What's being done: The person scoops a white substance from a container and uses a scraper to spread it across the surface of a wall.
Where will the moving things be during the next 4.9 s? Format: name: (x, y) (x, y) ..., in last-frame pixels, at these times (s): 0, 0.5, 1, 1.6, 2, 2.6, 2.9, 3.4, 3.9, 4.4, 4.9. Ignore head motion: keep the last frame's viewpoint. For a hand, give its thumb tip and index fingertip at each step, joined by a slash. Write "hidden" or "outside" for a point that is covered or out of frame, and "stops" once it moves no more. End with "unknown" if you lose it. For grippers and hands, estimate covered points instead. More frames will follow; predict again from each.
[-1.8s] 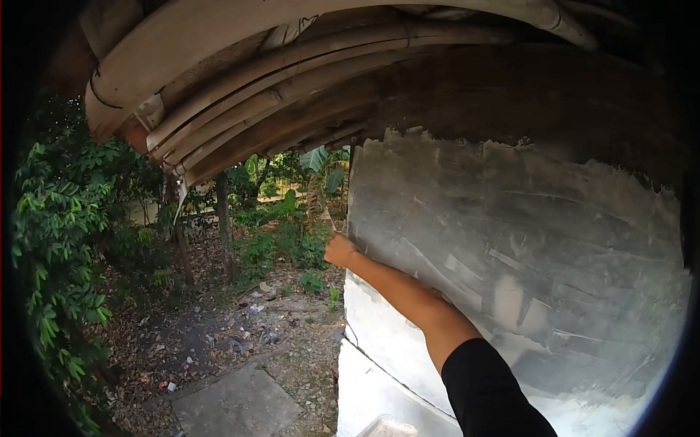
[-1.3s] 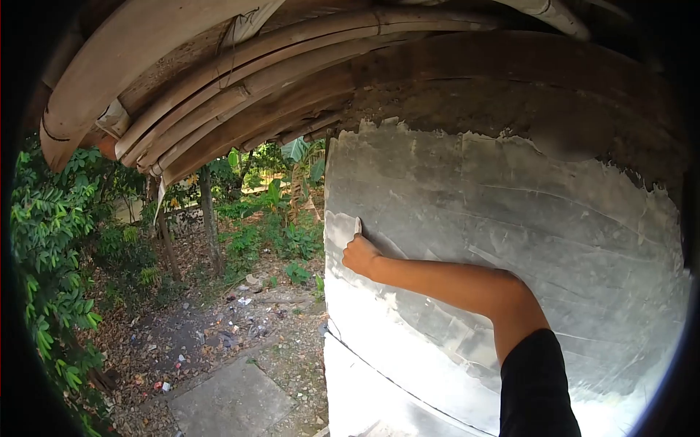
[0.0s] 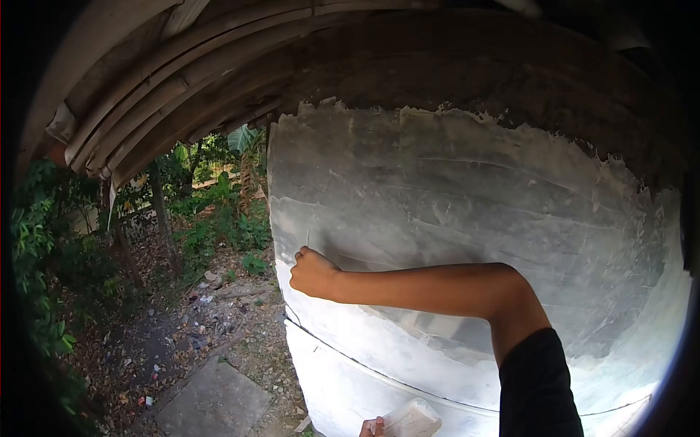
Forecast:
red plaster-smeared scraper: (306, 243) (295, 238) (452, 304) (600, 341) (481, 319) (481, 300) (575, 323) (633, 338) (502, 340) (292, 265) (299, 262)
rectangular plastic plaster container: (413, 421) (400, 426) (442, 436) outside (465, 435) (462, 424) (482, 413) (503, 413) (466, 415) (370, 386) (354, 396)
left hand: (379, 422)/(379, 420) outside/(364, 434) (419, 425)/(418, 422) (453, 421)/(450, 425) (444, 417)/(442, 422) (435, 405)/(434, 411) (462, 389)/(460, 393) (488, 385)/(484, 390) (439, 392)/(438, 395) (331, 380)/(331, 382) (317, 390)/(317, 393)
right hand: (308, 282)/(313, 281) (294, 269)/(296, 267) (472, 333)/(472, 328) (603, 365)/(599, 355) (498, 354)/(487, 341) (504, 326)/(498, 320) (583, 349)/(579, 341) (627, 367)/(631, 349) (513, 367)/(507, 359) (292, 292)/(295, 290) (297, 289)/(298, 286)

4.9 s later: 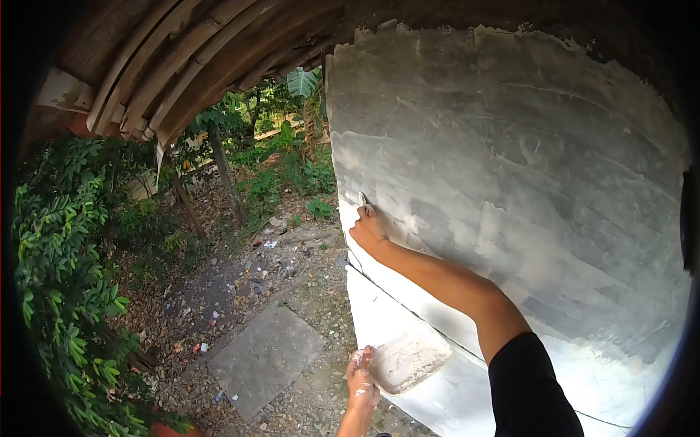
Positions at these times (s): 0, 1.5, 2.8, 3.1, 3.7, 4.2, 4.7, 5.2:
red plaster-smeared scraper: (364, 203) (608, 383) (530, 307) (595, 354) (634, 378) (603, 359) (530, 306) (424, 262)
rectangular plastic plaster container: (408, 361) (495, 371) (387, 345) (461, 348) (481, 365) (396, 369) (374, 371) (350, 387)
left hand: (370, 350)/(369, 352) (474, 342)/(473, 345) (345, 338)/(349, 334) (427, 331)/(429, 327) (452, 341)/(453, 343) (359, 355)/(367, 353) (340, 365)/(348, 357) (312, 382)/(321, 375)
right hand: (360, 234)/(361, 230) (599, 411)/(604, 397) (540, 335)/(541, 326) (595, 381)/(596, 366) (632, 397)/(639, 387) (593, 377)/(596, 371) (508, 318)/(512, 320) (422, 284)/(424, 278)

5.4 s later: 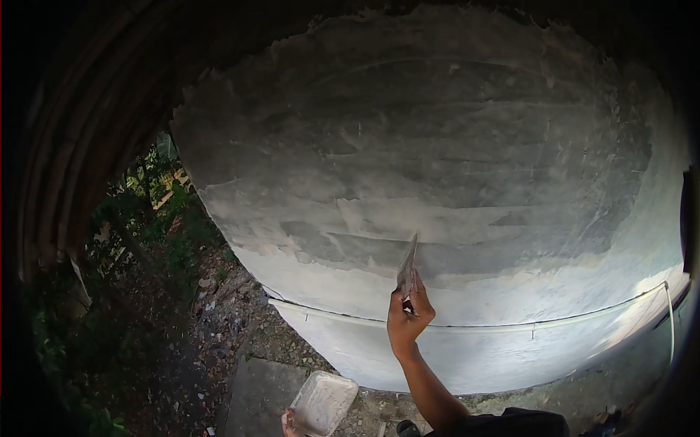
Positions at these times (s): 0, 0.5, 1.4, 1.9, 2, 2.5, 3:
red plaster-smeared scraper: (408, 268) (276, 250) (401, 379) (465, 368) (475, 355) (536, 317) (511, 352)
rectangular plastic plaster container: (323, 403) (296, 387) (373, 362) (399, 351) (417, 350) (493, 338) (496, 348)
left hand: (288, 416)/(290, 406) (259, 401)/(261, 389) (338, 370)/(354, 361) (362, 362)/(373, 349) (386, 350)/(394, 340) (462, 326)/(461, 333) (470, 330)/(469, 336)
right hand: (402, 288)/(409, 271) (275, 270)/(277, 252) (419, 387)/(400, 387) (478, 374)/(468, 370) (488, 364)/(483, 356) (547, 318)/(546, 330) (522, 360)/(518, 352)

